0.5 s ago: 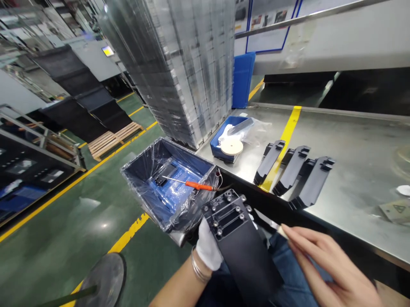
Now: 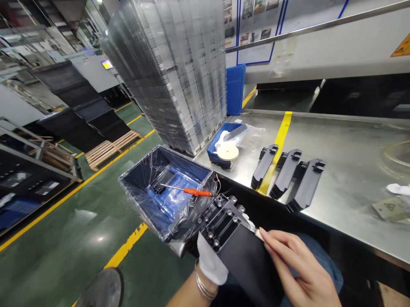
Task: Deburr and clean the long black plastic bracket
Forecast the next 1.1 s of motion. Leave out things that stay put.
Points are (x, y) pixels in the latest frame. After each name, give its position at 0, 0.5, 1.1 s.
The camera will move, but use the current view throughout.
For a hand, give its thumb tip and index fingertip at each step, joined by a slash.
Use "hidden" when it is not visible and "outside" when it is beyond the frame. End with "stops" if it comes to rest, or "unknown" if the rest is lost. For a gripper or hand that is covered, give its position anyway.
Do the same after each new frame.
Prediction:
thin metal deburring knife: (255, 229) (271, 217) (272, 229)
right hand: (275, 250)/(259, 239) (288, 238)/(275, 222) (282, 238)/(271, 238)

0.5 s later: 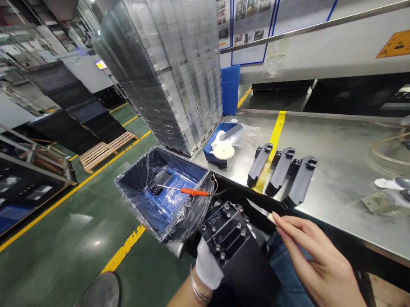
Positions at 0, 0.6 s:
thin metal deburring knife: (266, 214) (267, 226)
left hand: (209, 233)/(237, 224) (244, 253)/(245, 221)
right hand: (282, 233)/(269, 219) (276, 234)/(266, 235)

